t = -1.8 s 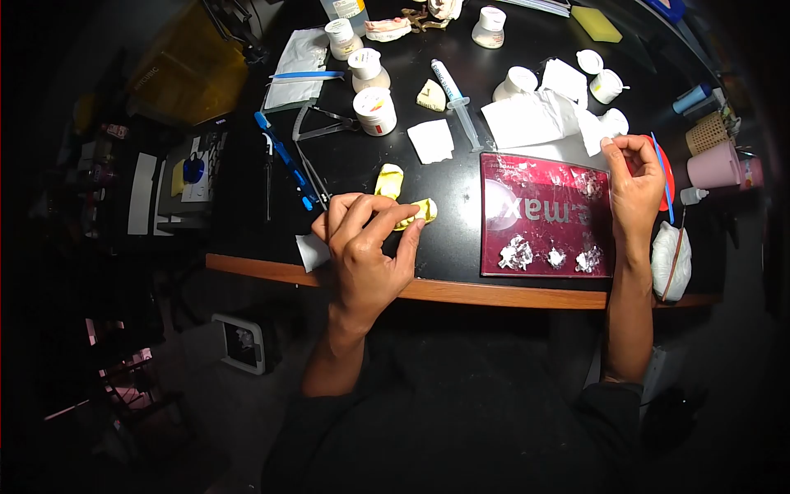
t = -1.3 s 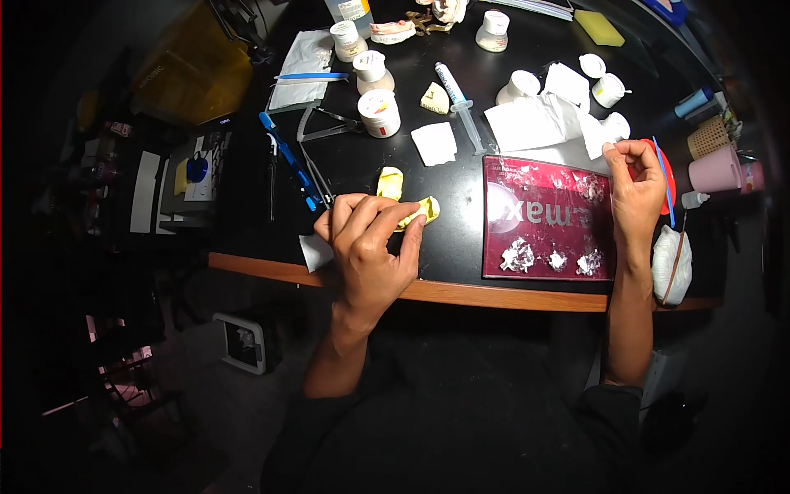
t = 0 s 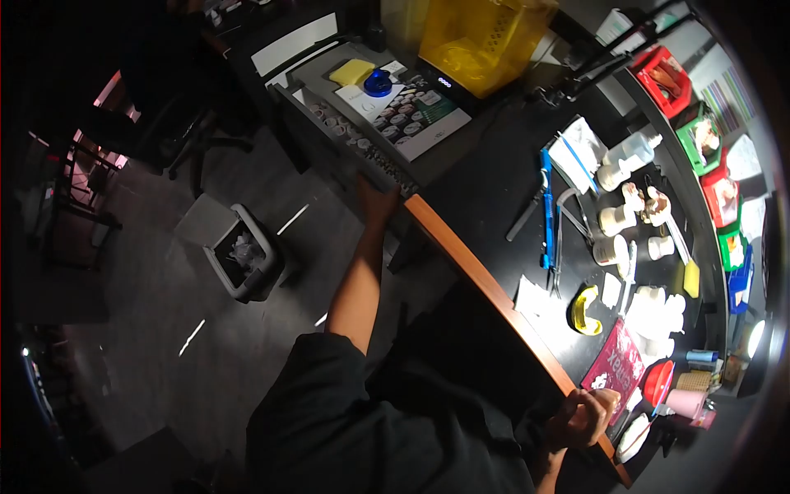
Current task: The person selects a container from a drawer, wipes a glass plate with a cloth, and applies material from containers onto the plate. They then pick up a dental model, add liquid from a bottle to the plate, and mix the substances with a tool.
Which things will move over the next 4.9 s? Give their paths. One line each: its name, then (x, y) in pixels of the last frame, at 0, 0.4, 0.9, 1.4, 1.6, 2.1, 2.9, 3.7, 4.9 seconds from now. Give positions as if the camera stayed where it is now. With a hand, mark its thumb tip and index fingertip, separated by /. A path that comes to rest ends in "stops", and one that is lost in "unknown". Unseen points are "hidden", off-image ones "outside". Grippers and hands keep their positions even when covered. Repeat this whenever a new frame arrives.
gray drawer of small jars: (346, 133) (326, 162) (314, 185) (310, 193) stops
white flip-top powder jar with yellow label: hidden hidden hidden hidden hidden (334, 144) (299, 126) (578, 335) (578, 335)
left hand: (399, 185)/(360, 168) (349, 227)/(316, 208) (305, 272)/(279, 246) (279, 284)/(241, 263) (288, 253)/(264, 225) (334, 149)/(327, 133) (295, 115)/(290, 111) (574, 359)/(591, 321) (522, 420)/(519, 435)
right hand: (579, 387)/(583, 393) (532, 333)/(531, 339) (530, 325)/(530, 332) (533, 324)/(532, 331) (530, 321)/(530, 328) (532, 322)/(531, 327) (521, 333)/(528, 326) (567, 407)/(578, 414) (549, 459)/(539, 401)

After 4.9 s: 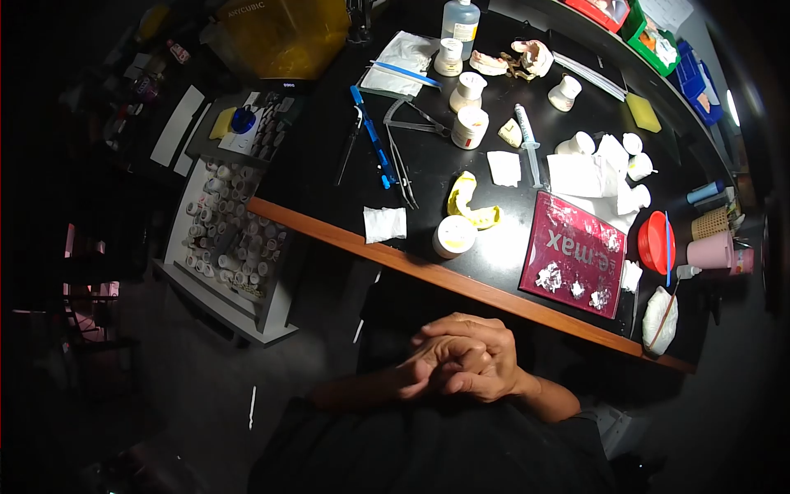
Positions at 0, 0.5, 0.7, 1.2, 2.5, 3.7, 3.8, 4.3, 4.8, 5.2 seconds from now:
gray drawer of small jars: (230, 241) (230, 241) (230, 241) (230, 241) (230, 241) (232, 243) (229, 245) (233, 244) (224, 218) (220, 185)
left hand: (387, 357)/(440, 374) (423, 420)/(460, 398) (424, 419)/(460, 396) (433, 426)/(469, 391) (444, 358)/(431, 329) (241, 317)/(245, 323) (239, 316)/(241, 320) (235, 310)/(231, 311) (250, 271)/(248, 275) (268, 251)/(276, 243)
right hand: (449, 400)/(424, 329) (462, 412)/(441, 346) (447, 403)/(441, 329) (459, 386)/(454, 315) (420, 401)/(421, 345) (685, 432)/(676, 432) (651, 406)/(642, 410) (549, 365)/(550, 372) (545, 369)/(547, 373) (542, 371)/(543, 373)

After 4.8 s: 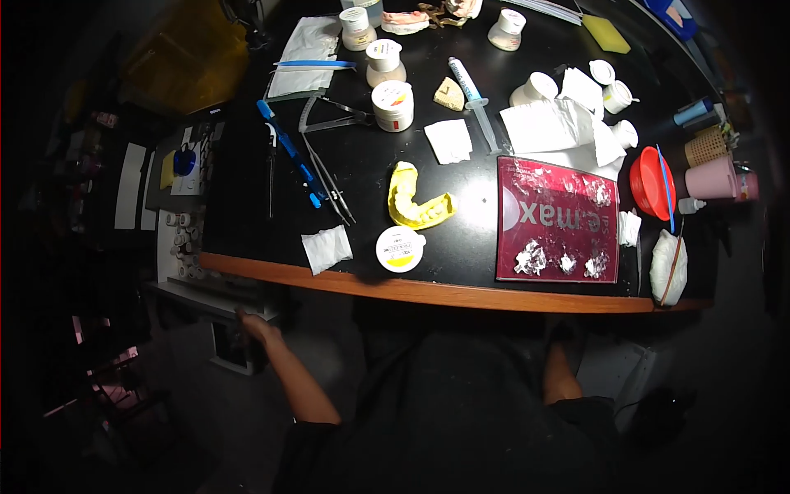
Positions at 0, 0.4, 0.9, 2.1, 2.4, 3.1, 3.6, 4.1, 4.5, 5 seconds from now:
gray drawer of small jars: (197, 262) (180, 236) (158, 197) (151, 195) stops
white flip-top powder jar with yellow label: (399, 249) (399, 249) (399, 249) (399, 249) (399, 249) (399, 249) (415, 263) (433, 321) hidden hidden
left hand: (236, 306)/(238, 308) (242, 286)/(250, 273) (241, 262)/(248, 247) (218, 262)/(222, 249) (205, 267)/(207, 254) (414, 277)/(366, 228) (425, 274)/(403, 236) (440, 338)/(429, 276) (464, 283)/(469, 238) (465, 282)/(467, 240)
right hand: (558, 320)/(561, 323) (555, 323)/(557, 324) (552, 319)/(554, 324) (587, 312)/(597, 310) (601, 316)/(604, 315) (655, 323)/(648, 322) (466, 302)/(462, 285) (457, 334)/(444, 317) (466, 321)/(456, 295) (465, 316)/(453, 283)

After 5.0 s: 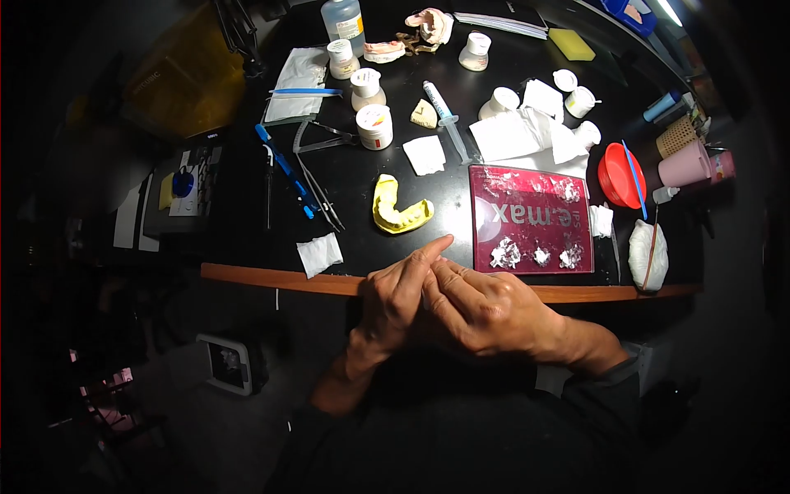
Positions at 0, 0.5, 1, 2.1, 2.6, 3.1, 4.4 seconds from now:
white flip-top powder jar with yellow label: hidden hidden (429, 304) (422, 279) (429, 278) (434, 266) (435, 261)
blue plastic spatula: (636, 178) (636, 178) (636, 178) (655, 192) (687, 265) (683, 288) (678, 286)
left hand: (444, 274)/(442, 235) (447, 279)/(443, 240) (464, 307)/(435, 240) (418, 269)/(429, 222) (462, 298)/(426, 211) (452, 279)/(428, 234) (414, 232)/(418, 212)
right hand: (446, 304)/(432, 274) (443, 305)/(435, 276) (470, 292)/(459, 268) (658, 192)/(659, 190) (690, 271)/(685, 273) (684, 300)/(681, 293) (674, 294)/(674, 288)

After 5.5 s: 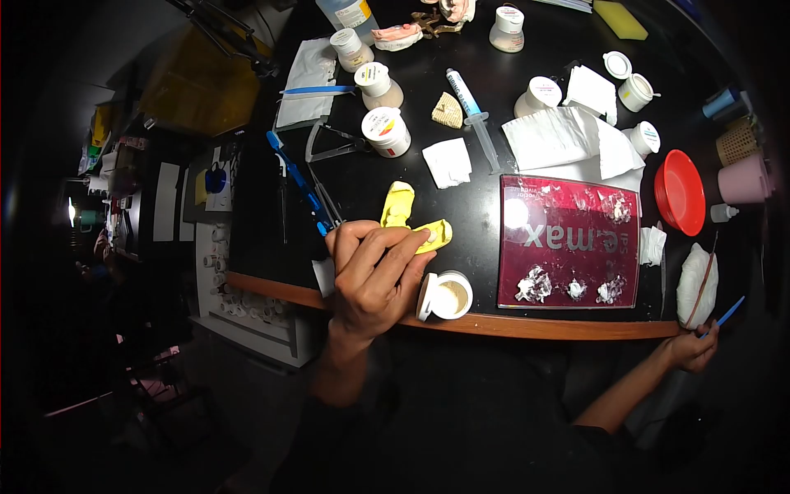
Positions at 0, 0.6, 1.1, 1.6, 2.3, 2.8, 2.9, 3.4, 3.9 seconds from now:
blue plastic spatula: (720, 321) (719, 321) (719, 321) (720, 318) (688, 310) (598, 324) (597, 320) (599, 314) (600, 313)
left hand: (431, 255)/(427, 232) (436, 258)/(431, 233) (434, 258)/(430, 239) (430, 253)/(431, 236) (410, 317)/(394, 273) (459, 308)/(427, 265) (461, 305)/(434, 265) (456, 303)/(439, 264) (453, 304)/(456, 276)
right hand: (715, 331)/(715, 322) (715, 328)/(715, 320) (714, 328)/(714, 321) (714, 328)/(713, 319) (685, 337)/(698, 319) (611, 340)/(613, 330) (611, 335)/(613, 326) (613, 325)/(613, 318) (613, 327)/(613, 316)

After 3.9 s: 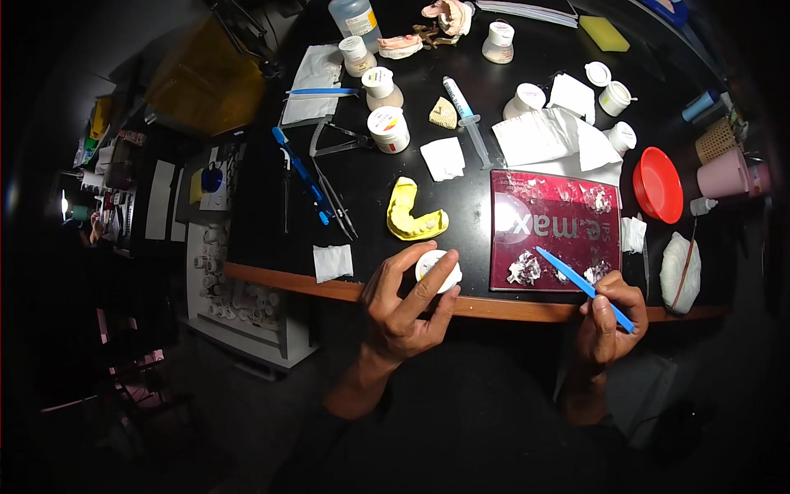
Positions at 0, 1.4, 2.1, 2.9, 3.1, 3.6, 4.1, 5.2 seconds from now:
blue plastic spatula: (588, 288) (561, 293) (558, 293) (558, 295) (558, 293) (561, 293) (560, 292) (549, 288)
clear glass plate covered with white tissue: (314, 85) (314, 85) (314, 85) (313, 84) (322, 85) (325, 85) (328, 79) (316, 79)
light blue plastic spatula: (322, 91) (322, 91) (322, 91) (322, 91) (334, 90) (338, 88) (341, 82) (325, 82)
left hand: (450, 287)/(453, 255) (358, 268)/(332, 229) (304, 175)/(265, 156) (283, 105)/(274, 97) (291, 103)/(279, 96) (322, 105)/(301, 85) (325, 92)/(296, 74) (320, 122)/(319, 108)
right hand: (601, 300)/(601, 290) (571, 303)/(570, 294) (567, 303)/(566, 296) (566, 303)/(566, 299) (569, 305)/(567, 297) (572, 306)/(571, 298) (570, 307)/(570, 297) (558, 299)/(557, 289)

